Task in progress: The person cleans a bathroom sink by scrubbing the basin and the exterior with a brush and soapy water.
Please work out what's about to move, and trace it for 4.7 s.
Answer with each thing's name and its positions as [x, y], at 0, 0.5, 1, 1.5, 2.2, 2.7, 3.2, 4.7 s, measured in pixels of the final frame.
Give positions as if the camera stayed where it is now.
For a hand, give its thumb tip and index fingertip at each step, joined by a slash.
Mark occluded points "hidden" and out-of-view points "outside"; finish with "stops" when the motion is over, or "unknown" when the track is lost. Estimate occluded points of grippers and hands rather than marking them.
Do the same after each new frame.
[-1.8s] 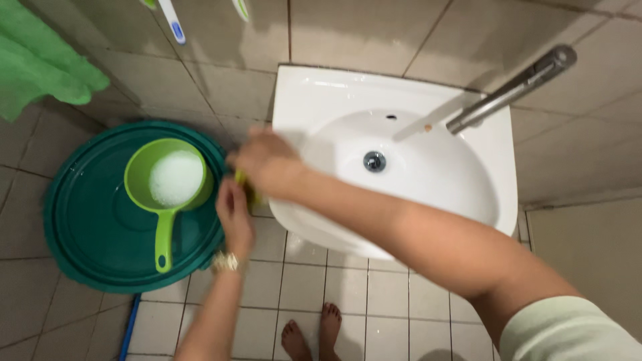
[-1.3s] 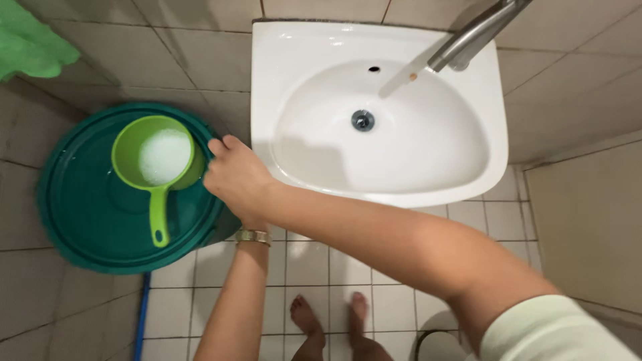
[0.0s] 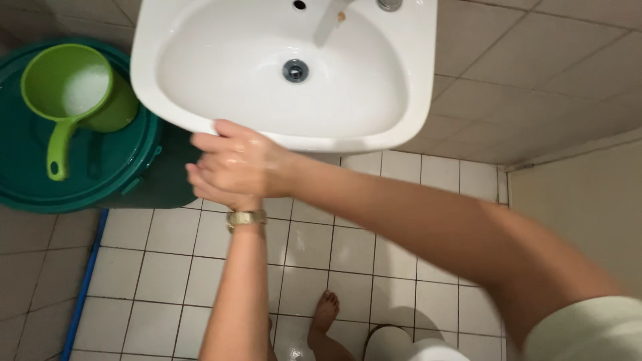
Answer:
yellow-green scrub brush: hidden [198, 150] [307, 171] [298, 182] [272, 195] [279, 202] [286, 203] [290, 195]
left hand: [234, 150]/[229, 155] [189, 155]/[183, 158] [320, 195]/[308, 183] [298, 207]/[300, 198] [280, 219]/[267, 204] [289, 221]/[268, 205] [293, 215]/[267, 200] [289, 212]/[285, 207]
right hand: [210, 174]/[219, 173] [215, 174]/[211, 172] [327, 195]/[318, 187] [313, 193]/[308, 192] [291, 206]/[281, 207] [281, 212]/[282, 211] [290, 206]/[289, 212] [301, 214]/[300, 206]

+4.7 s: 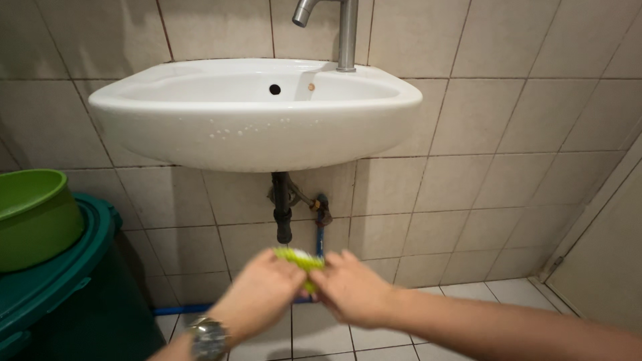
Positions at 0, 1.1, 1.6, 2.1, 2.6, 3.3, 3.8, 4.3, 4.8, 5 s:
yellow-green scrub brush: [301, 263] [287, 157] [226, 162] [311, 170] [315, 167] [339, 156] [255, 142] [277, 173] [301, 150] [235, 173]
left hand: [305, 290]/[297, 283] [280, 184]/[285, 175] [225, 188]/[226, 182] [302, 201]/[304, 189] [312, 198]/[308, 184] [329, 187]/[326, 175] [262, 190]/[243, 164] [279, 208]/[272, 188] [301, 190]/[289, 175] [244, 212]/[229, 196]
right hand: [324, 301]/[320, 285] [298, 177]/[307, 177] [245, 182]/[245, 183] [322, 192]/[327, 192] [328, 188]/[326, 186] [343, 182]/[348, 177] [269, 170]/[265, 165] [292, 196]/[288, 195] [309, 182]/[310, 172] [255, 201]/[249, 197]

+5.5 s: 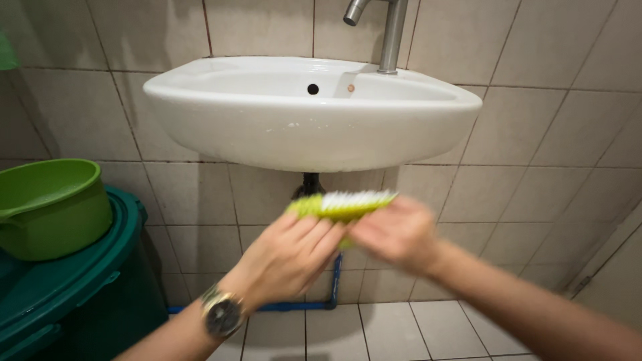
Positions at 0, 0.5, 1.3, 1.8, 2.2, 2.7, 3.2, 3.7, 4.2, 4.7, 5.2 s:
yellow-green scrub brush: [341, 208] [264, 192] [149, 129] [236, 142] [107, 131] [163, 167] [121, 144] [72, 117] [108, 132] [105, 141] [154, 143]
left hand: [332, 252]/[340, 222] [260, 221]/[256, 211] [135, 177]/[141, 157] [234, 192]/[235, 171] [102, 168]/[108, 143] [153, 207]/[176, 193] [83, 157]/[93, 159] [44, 153]/[74, 156] [92, 171]/[113, 170] [91, 175]/[106, 175] [142, 180]/[154, 174]
right hand: [356, 229]/[354, 230] [274, 212]/[270, 208] [152, 161]/[145, 153] [244, 171]/[244, 164] [128, 145]/[100, 135] [163, 199]/[159, 193] [74, 165]/[82, 164] [76, 147]/[78, 143] [112, 164]/[104, 155] [102, 177]/[99, 163] [162, 172]/[161, 169]

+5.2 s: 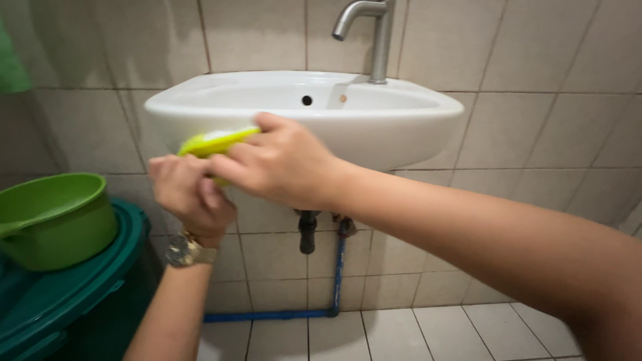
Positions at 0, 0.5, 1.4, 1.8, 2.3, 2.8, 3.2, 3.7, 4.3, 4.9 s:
yellow-green scrub brush: [221, 143] [424, 216] [400, 128] [453, 134] [430, 135] [420, 112] [414, 122] [407, 114] [340, 119] [477, 108]
left hand: [210, 175]/[213, 172] [408, 242]/[421, 218] [396, 164]/[382, 151] [440, 168]/[443, 159] [419, 168]/[418, 157] [409, 150]/[404, 140] [407, 156]/[397, 151] [397, 144]/[387, 140] [334, 146]/[322, 137] [481, 136]/[476, 129]
right hand: [229, 168]/[228, 165] [432, 235]/[431, 229] [389, 165]/[407, 152] [444, 154]/[464, 156] [421, 157]/[441, 156] [415, 142]/[434, 142] [403, 152]/[430, 149] [404, 144]/[425, 141] [337, 146]/[351, 142] [463, 124]/[479, 132]

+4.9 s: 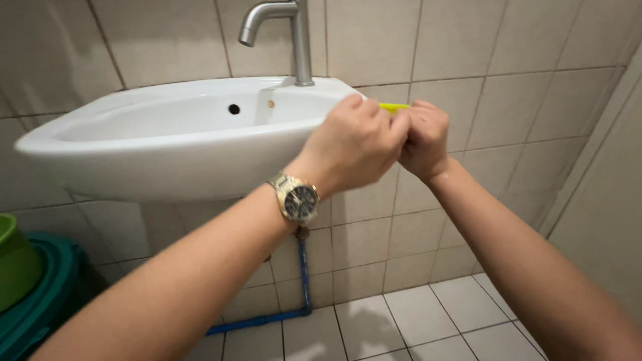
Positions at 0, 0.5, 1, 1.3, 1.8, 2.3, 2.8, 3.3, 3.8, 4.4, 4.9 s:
yellow-green scrub brush: [389, 108] [320, 140] [402, 135] [387, 144] [360, 101] [353, 80] [360, 103] [405, 130] [286, 150] outside outside
left hand: [394, 139]/[387, 133] [334, 177]/[315, 170] [388, 171]/[393, 160] [387, 173]/[396, 154] [394, 145]/[396, 121] [383, 126]/[381, 102] [399, 146]/[397, 134] [387, 150]/[399, 132] [261, 173]/[266, 156] outside outside
right hand: [383, 124]/[399, 131] [323, 171]/[339, 161] [382, 153]/[402, 162] [372, 171]/[394, 147] [361, 131]/[361, 127] [363, 107]/[360, 108] [363, 124]/[372, 114] [398, 118]/[392, 123] [290, 182]/[289, 159] outside outside

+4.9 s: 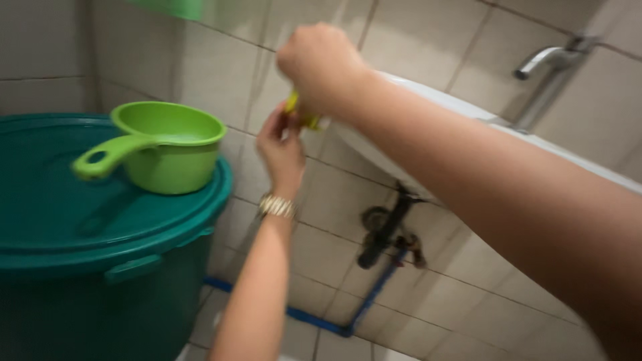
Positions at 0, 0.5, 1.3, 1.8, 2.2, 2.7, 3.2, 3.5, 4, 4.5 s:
yellow-green scrub brush: [303, 108] [316, 97] [383, 120] [479, 124] [620, 182] outside [599, 171] outside [638, 199] [601, 186]
left hand: [295, 114]/[291, 101] [300, 117]/[300, 108] [355, 130]/[356, 110] [453, 123]/[451, 122] [614, 207]/[590, 197] outside/[612, 194] [610, 169]/[568, 174] outside [639, 199]/[599, 205] [599, 187]/[563, 181]
right hand: [309, 112]/[311, 83] [308, 88]/[300, 71] [380, 151]/[411, 132] [463, 155]/[499, 147] [585, 213]/[621, 211] [606, 212]/outside [575, 204]/[618, 195] outside [613, 235]/outside [590, 216]/[630, 216]

